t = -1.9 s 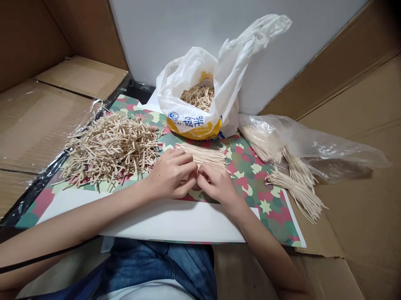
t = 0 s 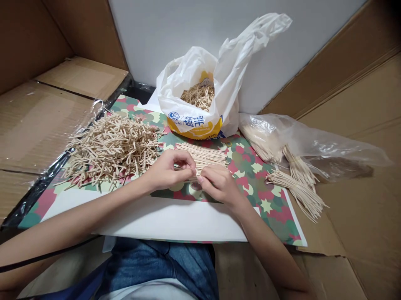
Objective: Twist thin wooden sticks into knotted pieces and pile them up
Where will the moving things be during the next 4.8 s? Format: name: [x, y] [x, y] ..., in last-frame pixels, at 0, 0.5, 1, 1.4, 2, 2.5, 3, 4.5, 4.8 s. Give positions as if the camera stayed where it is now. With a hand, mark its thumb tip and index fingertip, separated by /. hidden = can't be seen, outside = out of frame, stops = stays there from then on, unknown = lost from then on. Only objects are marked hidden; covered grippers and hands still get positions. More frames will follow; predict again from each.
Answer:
left hand: [195, 171]/[194, 175] [197, 172]/[196, 175] [197, 174]/[196, 177] [195, 174]/[191, 179] [202, 174]/[195, 178] [201, 168]/[190, 177] [197, 167]/[189, 175] [145, 136]/[146, 131] [188, 158]/[183, 162]
right hand: [200, 177]/[204, 186] [197, 174]/[198, 186] [199, 176]/[200, 186] [195, 182]/[196, 191] [202, 178]/[205, 188] [204, 176]/[208, 189] [206, 178]/[214, 189] [219, 150]/[215, 150] [213, 156]/[210, 156]

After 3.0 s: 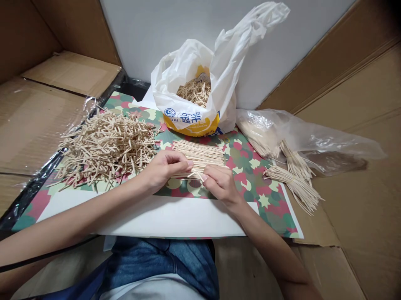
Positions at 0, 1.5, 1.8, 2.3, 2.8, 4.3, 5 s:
left hand: [194, 164]/[186, 172] [139, 133]/[140, 128] [185, 156]/[180, 159] [189, 156]/[184, 162] [185, 154]/[186, 163] [199, 160]/[202, 161] [184, 145]/[185, 144]
right hand: [203, 175]/[212, 186] [216, 146]/[212, 147] [210, 152]/[207, 153] [206, 157]/[204, 154] [203, 167]/[206, 172] [196, 167]/[196, 172] [203, 167]/[204, 171]

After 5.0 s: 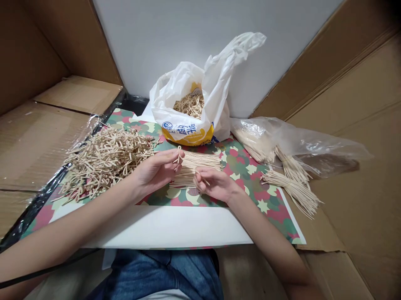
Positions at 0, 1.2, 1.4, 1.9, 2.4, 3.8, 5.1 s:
thin pale wooden stick: [189, 167] [196, 175] [196, 170] [197, 170] [198, 175] [198, 175] [191, 175]
left hand: [181, 157]/[182, 155] [195, 175]/[196, 181] [195, 172]/[195, 175] [192, 171]/[195, 167] [190, 179]/[190, 185] [196, 174]/[200, 172] [193, 168]/[192, 169]
right hand: [200, 176]/[201, 180] [198, 171]/[200, 178] [202, 169]/[204, 175] [203, 167]/[204, 173] [208, 168]/[209, 173] [207, 167]/[209, 174] [195, 177]/[193, 183]

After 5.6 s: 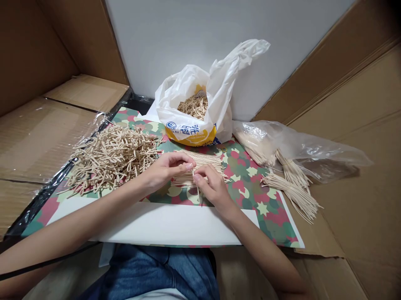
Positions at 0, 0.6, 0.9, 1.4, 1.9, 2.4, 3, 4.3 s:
thin pale wooden stick: [195, 173] [197, 171] [196, 170] [193, 171] [196, 164] [197, 173] [195, 177] [198, 174]
left hand: [195, 167]/[194, 167] [198, 171]/[197, 172] [197, 169]/[196, 171] [194, 167]/[194, 168] [190, 162]/[188, 164] [198, 175]/[198, 179] [194, 179]/[193, 180] [199, 176]/[196, 175]
right hand: [197, 175]/[195, 180] [198, 175]/[198, 179] [196, 176]/[196, 178] [197, 176]/[196, 181] [206, 173]/[208, 176] [201, 174]/[201, 177] [199, 179]/[200, 185] [200, 178]/[203, 183]

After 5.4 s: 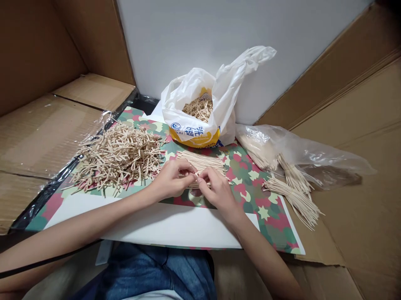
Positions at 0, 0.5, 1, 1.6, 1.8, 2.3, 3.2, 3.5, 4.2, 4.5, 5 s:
thin pale wooden stick: [197, 175] [198, 176] [198, 177] [197, 178] [196, 178] [196, 181] [200, 175] [199, 176] [202, 183] stops
left hand: [196, 176]/[196, 180] [197, 177]/[198, 181] [196, 177]/[197, 183] [195, 179]/[192, 188] [197, 178]/[194, 187] [202, 182]/[194, 189] [197, 169]/[193, 173] [197, 169]/[193, 173] [200, 180]/[199, 185] [201, 182]/[197, 189] [198, 182]/[197, 185]
right hand: [200, 179]/[200, 183] [202, 178]/[202, 182] [203, 179]/[201, 183] [202, 181]/[201, 184] [200, 180]/[200, 183] [200, 182]/[201, 185] [207, 177]/[210, 182] [207, 176]/[208, 180] [205, 184]/[207, 191] [210, 184]/[211, 195] [211, 181]/[209, 189]

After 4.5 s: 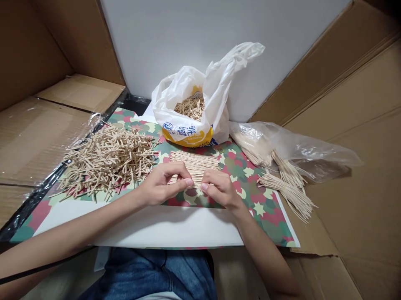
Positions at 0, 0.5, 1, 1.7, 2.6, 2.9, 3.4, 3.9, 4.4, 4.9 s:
thin pale wooden stick: [197, 185] [196, 183] [157, 172] hidden hidden hidden hidden hidden hidden hidden
thin pale wooden stick: hidden hidden hidden hidden [185, 173] [186, 173] [163, 144] [169, 148] [183, 184] [184, 186]
thin pale wooden stick: hidden hidden hidden hidden [195, 169] [196, 163] [251, 144] hidden hidden hidden
left hand: [193, 182]/[190, 190] [191, 182]/[190, 185] [148, 177]/[151, 176] [180, 175]/[176, 175] [187, 172]/[181, 178] [190, 170]/[186, 175] [166, 143]/[162, 149] [168, 151]/[165, 158] [183, 183]/[180, 187] [182, 186]/[180, 192]
right hand: [202, 184]/[205, 195] [204, 181]/[203, 189] [214, 167]/[210, 168] [218, 166]/[217, 169] [207, 167]/[204, 167] [193, 173]/[190, 184] [232, 154]/[228, 157] [207, 168]/[208, 171] [192, 185]/[195, 190] [193, 183]/[197, 189]

